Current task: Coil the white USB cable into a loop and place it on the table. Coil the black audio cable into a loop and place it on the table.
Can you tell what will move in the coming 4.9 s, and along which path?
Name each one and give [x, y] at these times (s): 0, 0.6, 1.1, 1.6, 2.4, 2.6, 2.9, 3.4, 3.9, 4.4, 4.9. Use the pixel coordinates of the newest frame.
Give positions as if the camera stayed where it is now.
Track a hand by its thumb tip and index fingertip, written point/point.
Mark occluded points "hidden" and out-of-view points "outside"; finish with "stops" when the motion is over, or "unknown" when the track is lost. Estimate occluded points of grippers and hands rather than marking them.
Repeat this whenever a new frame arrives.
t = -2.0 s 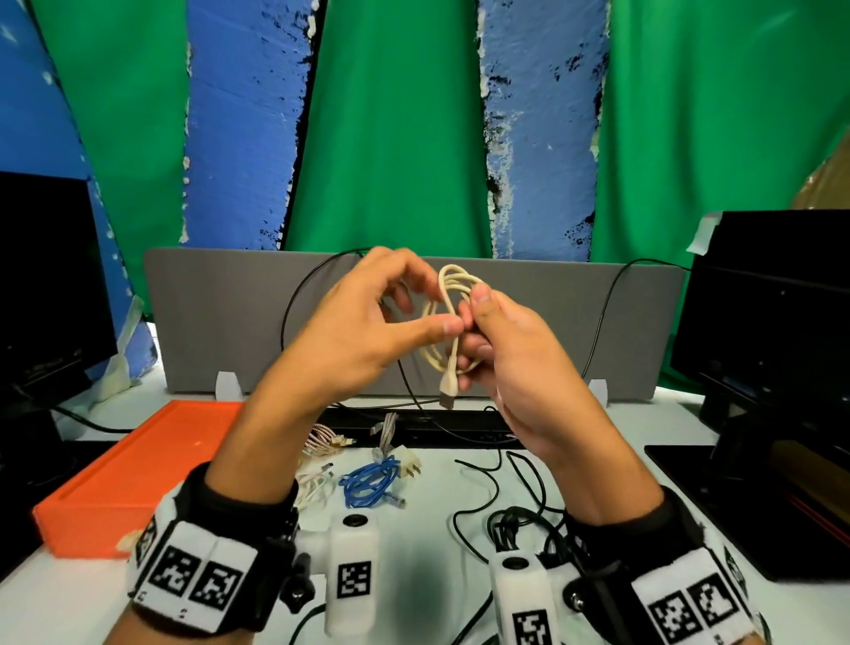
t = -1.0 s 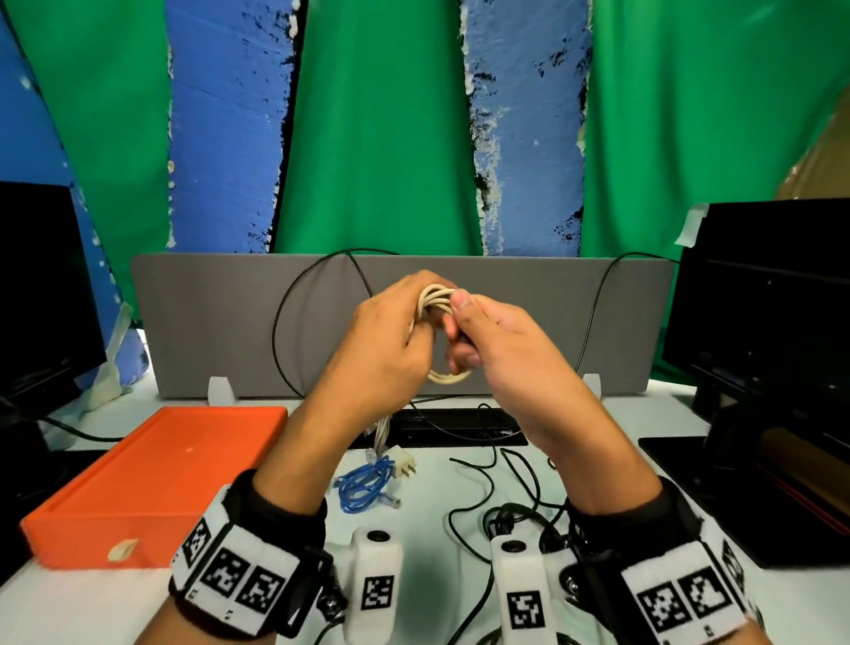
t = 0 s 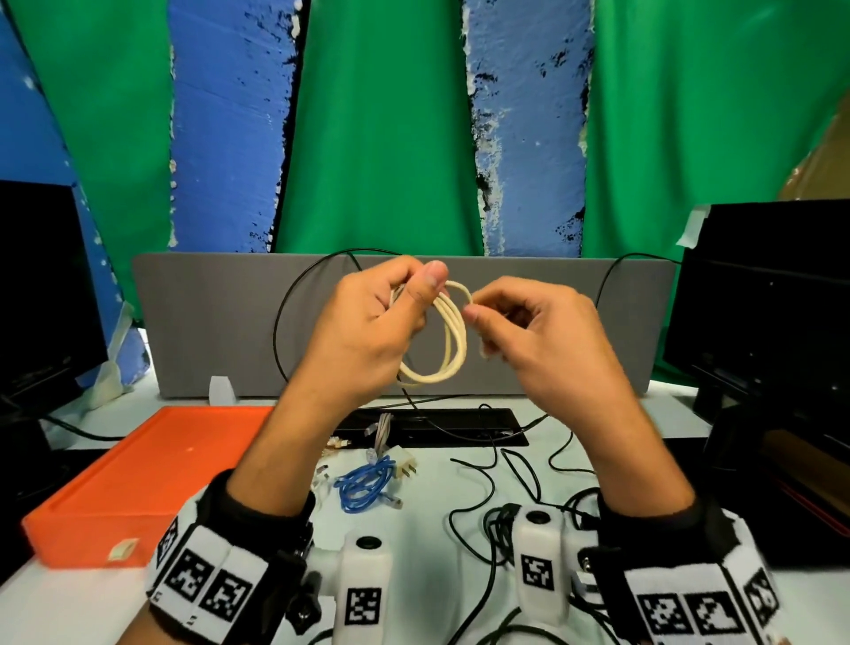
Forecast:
white USB cable: [432, 334] [424, 315] [422, 324] [427, 314] [438, 380] [436, 393] [435, 415] [430, 465] stops
black audio cable: [502, 622] [502, 622] [502, 622] [502, 622] [502, 622] [502, 622] [499, 616] [496, 609] [494, 606] [459, 473] [450, 471]
left hand: [436, 263]/[433, 306] [421, 252]/[438, 254] [410, 258]/[410, 299] [415, 304]/[418, 278] [504, 549]/[465, 531] unknown
right hand: [464, 307]/[464, 320] [461, 274]/[438, 319] [457, 317]/[431, 330] [468, 300]/[451, 303] [457, 369]/[453, 379] unknown

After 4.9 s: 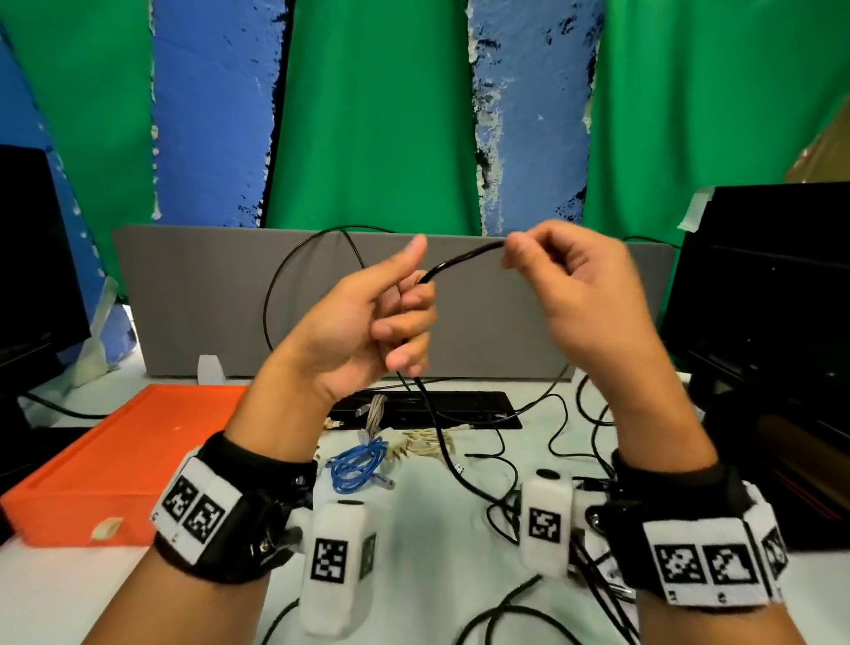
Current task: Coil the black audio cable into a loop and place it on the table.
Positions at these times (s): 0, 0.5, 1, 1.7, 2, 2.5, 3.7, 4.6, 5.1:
black audio cable: [445, 452] [430, 458] [520, 235] [437, 283] [451, 234] [355, 268] [372, 330] [303, 248] [432, 342]
left hand: [424, 244]/[407, 305] [436, 248]/[456, 287] [393, 251]/[384, 299] [430, 248]/[442, 307] [380, 232]/[381, 283] [283, 179]/[335, 168] [387, 254]/[397, 267] [267, 171]/[322, 156] [439, 318]/[475, 377]
right hand: [505, 236]/[501, 265] [504, 247]/[497, 163] [728, 194]/[698, 216] [419, 304]/[399, 242] [524, 221]/[516, 239] [392, 343]/[375, 323] [381, 377]/[386, 388] [401, 364]/[385, 374] [516, 280]/[496, 286]

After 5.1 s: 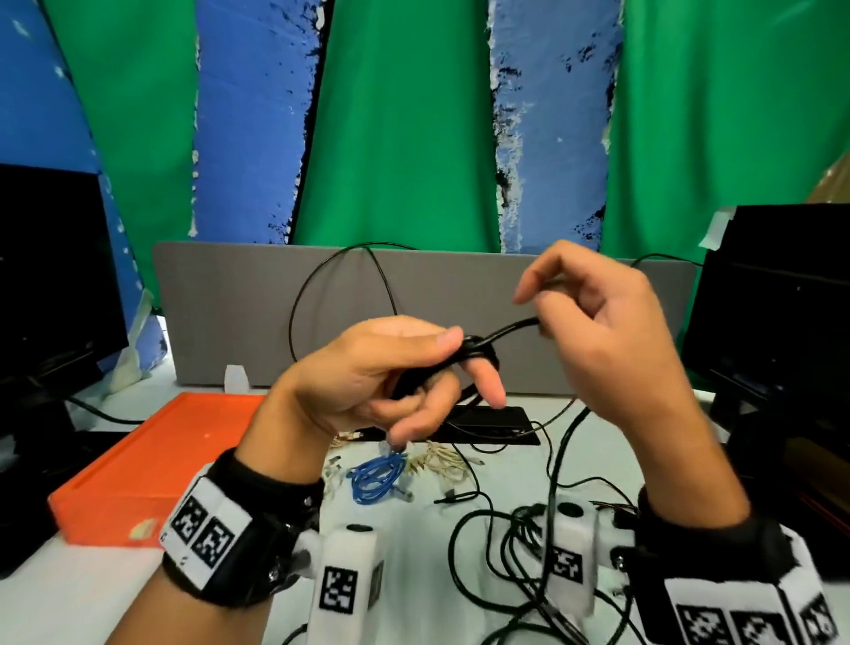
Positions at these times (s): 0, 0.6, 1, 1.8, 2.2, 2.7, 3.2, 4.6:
black audio cable: [458, 359] [368, 273] [414, 373] [359, 258] [344, 229] [465, 360] [476, 345] [480, 331]
left hand: [465, 337]/[499, 394] [338, 211]/[401, 226] [450, 341]/[443, 398] [316, 195]/[336, 181] [391, 239]/[395, 203] [483, 330]/[465, 366] [472, 279]/[491, 318] [475, 265]/[489, 338]
right hand: [539, 302]/[520, 307] [419, 367]/[423, 394] [479, 356]/[470, 367] [488, 317]/[488, 319] [398, 366]/[365, 332] [497, 280]/[505, 317] [484, 284]/[466, 298] [520, 266]/[461, 272]

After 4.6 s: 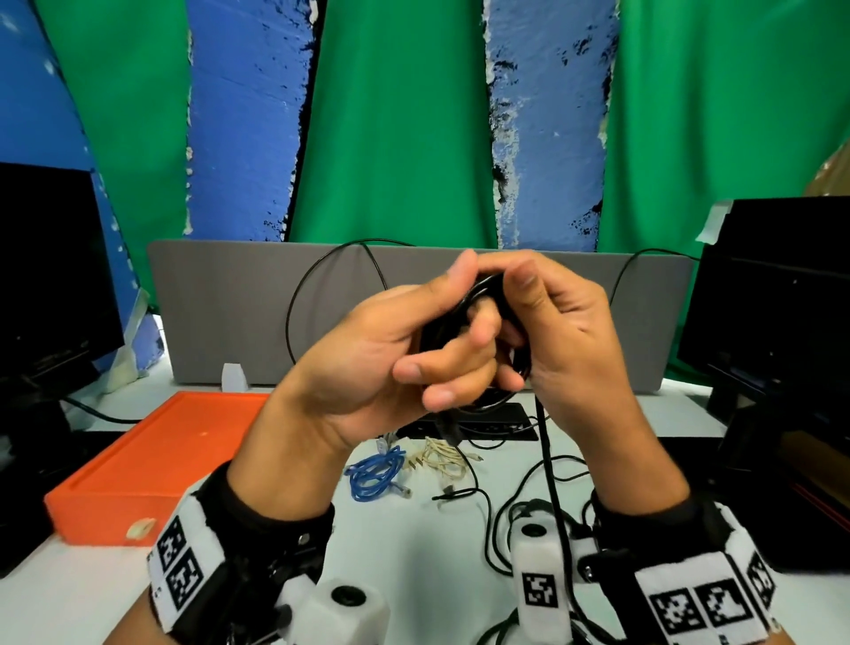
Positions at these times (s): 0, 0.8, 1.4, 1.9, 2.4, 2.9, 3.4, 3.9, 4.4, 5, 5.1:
black audio cable: [475, 326] [419, 312] [370, 259] [400, 320] [368, 288] [290, 260] [430, 327] [458, 318] [463, 341] [470, 303] [453, 284]
left hand: [469, 259]/[484, 332] [453, 315]/[419, 349] [330, 216]/[369, 206] [434, 330]/[407, 392] [355, 241]/[344, 271] [328, 256]/[327, 289] [449, 272]/[421, 317] [468, 269]/[464, 298] [451, 265]/[461, 338] [432, 236]/[463, 262] [404, 227]/[452, 232]
right hand: [516, 260]/[456, 266] [416, 382]/[425, 387] [436, 329]/[416, 276] [432, 371]/[450, 378] [480, 354]/[445, 300] [563, 248]/[568, 289] [455, 285]/[460, 218] [482, 259]/[450, 264] [472, 284]/[443, 277] [511, 254]/[461, 263] [495, 260]/[448, 265]

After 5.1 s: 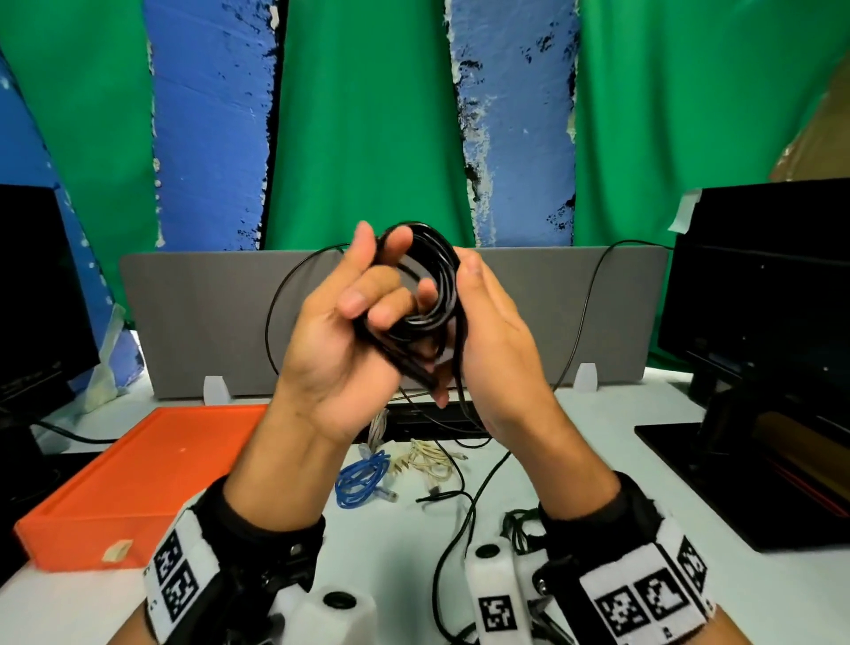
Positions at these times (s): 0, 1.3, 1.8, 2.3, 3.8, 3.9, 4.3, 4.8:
black audio cable: [414, 286] [418, 341] [442, 381] [322, 265] [390, 283] [395, 311] [332, 338] [376, 311]
left hand: [362, 231]/[408, 234] [427, 284]/[412, 329] [454, 351]/[459, 367] [282, 225]/[297, 228] [422, 299]/[400, 304] [430, 314]/[403, 334] [348, 308]/[331, 333] [378, 257]/[373, 297]
right hand: [456, 260]/[408, 268] [424, 254]/[414, 307] [438, 284]/[458, 320] [366, 376]/[349, 330] [384, 389]/[418, 418] [398, 372]/[431, 393] [455, 369]/[462, 375] [422, 302]/[416, 248]

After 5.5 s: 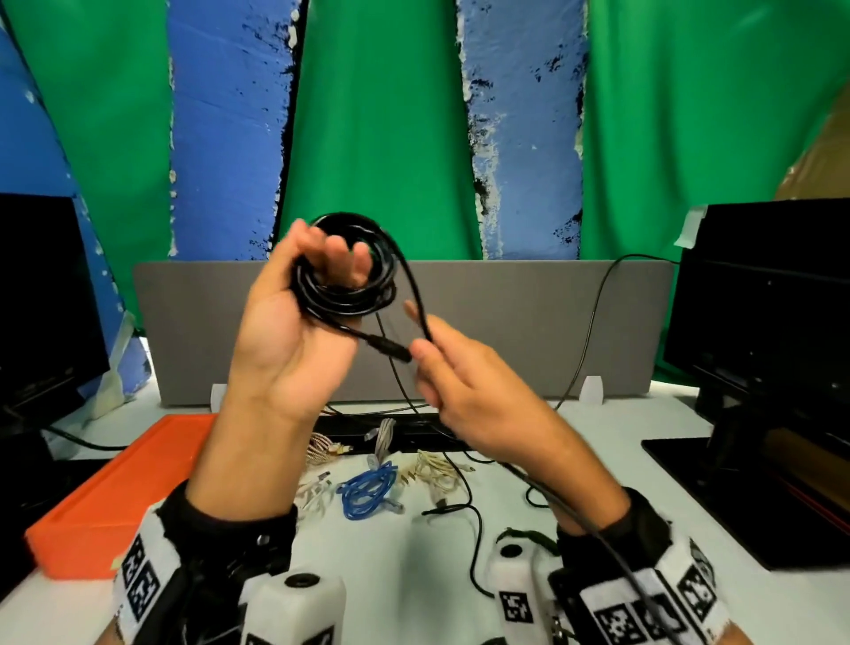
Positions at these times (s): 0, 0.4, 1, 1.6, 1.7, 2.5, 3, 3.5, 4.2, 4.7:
black audio cable: [345, 269] [379, 289] [294, 276] [405, 316] [407, 339] [393, 319] [371, 306] [381, 307] [416, 350] [456, 323]
left hand: [304, 224]/[316, 231] [399, 293]/[392, 307] [317, 260]/[308, 310] [381, 258]/[427, 283] [402, 275]/[422, 306] [433, 323]/[388, 355] [344, 250]/[348, 288] [405, 313]/[388, 342] [416, 304]/[416, 337] [455, 305]/[446, 311]
right hand: [406, 346]/[384, 343] [385, 391]/[389, 410] [553, 351]/[528, 304] [458, 284]/[420, 276] [457, 290]/[428, 303] [424, 387]/[429, 388] [443, 313]/[434, 321] [410, 358]/[395, 363] [445, 285]/[422, 329] [472, 272]/[451, 268]

